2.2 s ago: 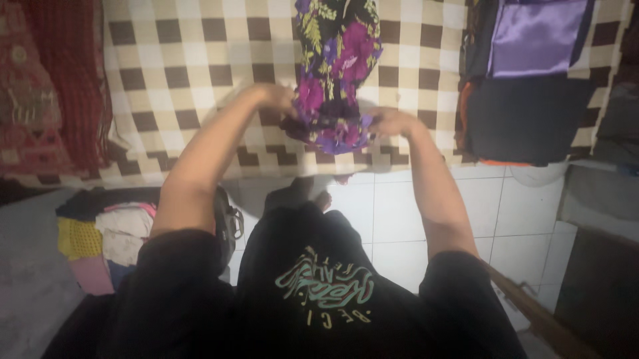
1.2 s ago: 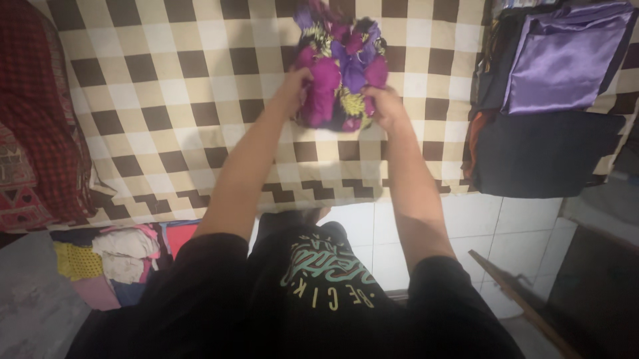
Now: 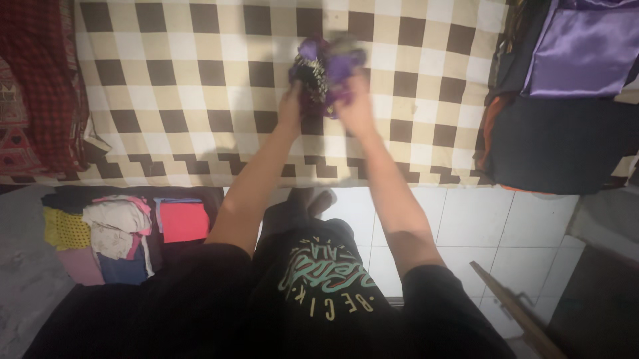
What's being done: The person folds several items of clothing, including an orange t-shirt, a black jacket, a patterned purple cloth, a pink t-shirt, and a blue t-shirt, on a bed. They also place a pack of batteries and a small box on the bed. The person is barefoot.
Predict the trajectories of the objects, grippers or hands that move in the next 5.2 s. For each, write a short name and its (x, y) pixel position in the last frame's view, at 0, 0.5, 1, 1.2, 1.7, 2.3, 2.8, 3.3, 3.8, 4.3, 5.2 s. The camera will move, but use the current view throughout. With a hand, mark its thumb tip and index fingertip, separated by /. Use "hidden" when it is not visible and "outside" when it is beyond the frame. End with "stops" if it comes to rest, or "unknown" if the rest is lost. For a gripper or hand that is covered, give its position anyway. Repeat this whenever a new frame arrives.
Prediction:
purple floral patterned cloth: (326, 76) (332, 90) (338, 101) (368, 105) (468, 48) (480, 27) (486, 32) stops
left hand: (297, 85)/(303, 84) (325, 95)/(297, 83) (333, 95)/(329, 91) (359, 95)/(354, 93) (452, 51)/(435, 36) (458, 57)/(448, 36) (451, 65)/(444, 48) (326, 175)/(310, 149) outside/(257, 338) outside/(270, 355) (252, 277)/(248, 266)
right hand: (341, 98)/(345, 70) (338, 104)/(361, 92) (360, 110)/(369, 102) (376, 110)/(379, 101) (475, 61)/(510, 40) (454, 57)/(471, 27) (461, 66)/(472, 43) (335, 188)/(320, 156) outside/(257, 341) outside (241, 276)/(247, 269)

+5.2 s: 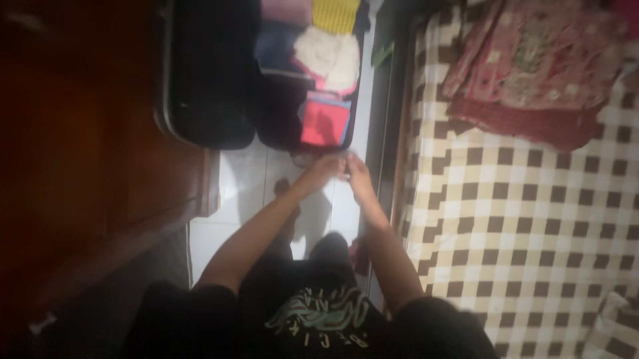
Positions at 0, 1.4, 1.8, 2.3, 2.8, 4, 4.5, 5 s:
pink t-shirt: (326, 123) (294, 137) (319, 156) (371, 149) (378, 140) (485, 215) (520, 283) (559, 324)
left hand: (337, 167)/(341, 163) (294, 175)/(292, 170) (331, 189)/(310, 158) (362, 153)/(361, 148) (435, 95)/(468, 57) (545, 225)/(538, 212) (605, 278)/(600, 292) outside/(626, 317)
right hand: (348, 160)/(342, 163) (300, 146)/(302, 144) (329, 160)/(326, 152) (408, 130)/(407, 127) (433, 135)/(451, 119) (611, 252)/(629, 264) (561, 309)/(568, 310) outside

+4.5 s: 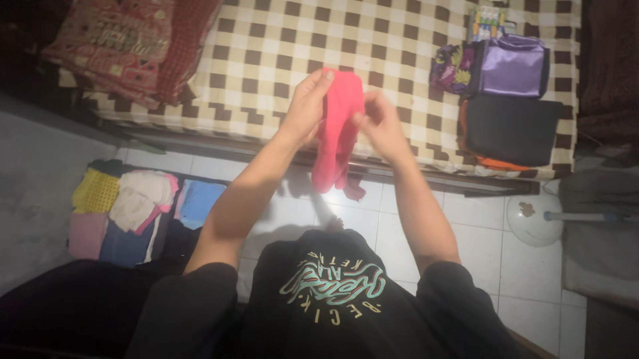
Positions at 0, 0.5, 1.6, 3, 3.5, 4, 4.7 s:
pink t-shirt: (339, 122) (381, 94) (436, 22) (414, 24) (417, 4) outside (341, 116)
left hand: (329, 72)/(344, 75) (370, 42)/(371, 52) outside outside unknown
right hand: (354, 108)/(359, 99) (434, 73)/(422, 80) (492, 6)/outside outside unknown

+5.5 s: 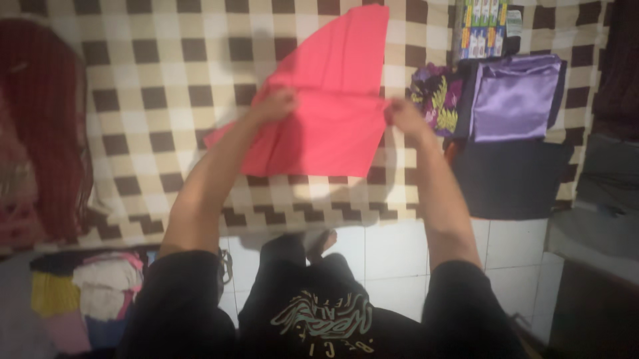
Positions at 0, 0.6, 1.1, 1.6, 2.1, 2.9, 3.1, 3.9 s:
pink t-shirt: (324, 110) (327, 101) (319, 112) (314, 97) (304, 97) (309, 38) (316, 40) (319, 170)
left hand: (297, 104)/(296, 103) (280, 116)/(262, 100) (221, 143)/(207, 134) (283, 74)/(273, 56) (303, 70)/(300, 46) unknown
right hand: (385, 111)/(382, 110) (357, 137)/(376, 124) (302, 166)/(301, 165) (301, 138)/(293, 136) (287, 140)/(283, 132) (418, 48)/(413, 40) (434, 84)/(438, 69) (377, 207)/(373, 203)

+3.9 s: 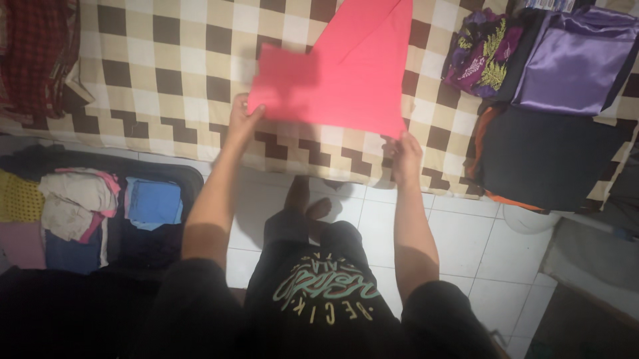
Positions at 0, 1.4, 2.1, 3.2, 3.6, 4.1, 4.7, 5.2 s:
pink t-shirt: (344, 80) (333, 70) (334, 36) outside outside (350, 33) (351, 27) (354, 23)
left hand: (265, 107)/(256, 96) (279, 83)/(256, 70) (259, 10)/outside outside outside (303, 100)/(319, 92) outside (334, 1)/outside
right hand: (401, 134)/(396, 133) (372, 110)/(382, 115) (417, 30)/(423, 28) outside outside (350, 112)/(346, 92) (379, 36)/(383, 38) (381, 21)/(396, 24)

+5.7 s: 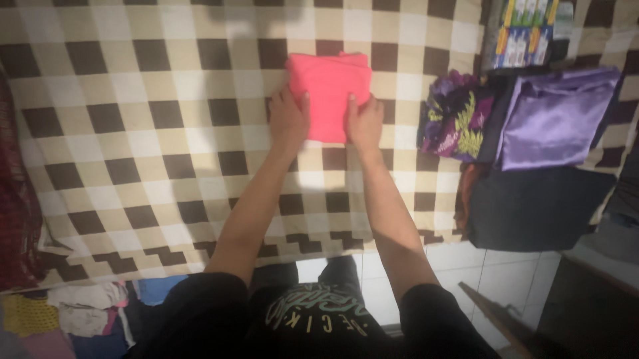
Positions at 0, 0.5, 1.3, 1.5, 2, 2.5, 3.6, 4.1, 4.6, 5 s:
pink t-shirt: (329, 97) (342, 114) (445, 101) (448, 100) (439, 102) (457, 149) (457, 149) (457, 149) (457, 149) hidden
left hand: (306, 96)/(289, 88) (321, 111)/(318, 101) (421, 98)/(401, 76) (419, 98)/(403, 76) (432, 110)/(426, 83) (387, 193)/(379, 153) outside outside outside outside
right hand: (353, 96)/(367, 95) (361, 120)/(368, 94) (424, 116)/(454, 84) (425, 113)/(456, 82) (430, 108)/(453, 79) (398, 168)/(384, 138) outside outside outside outside

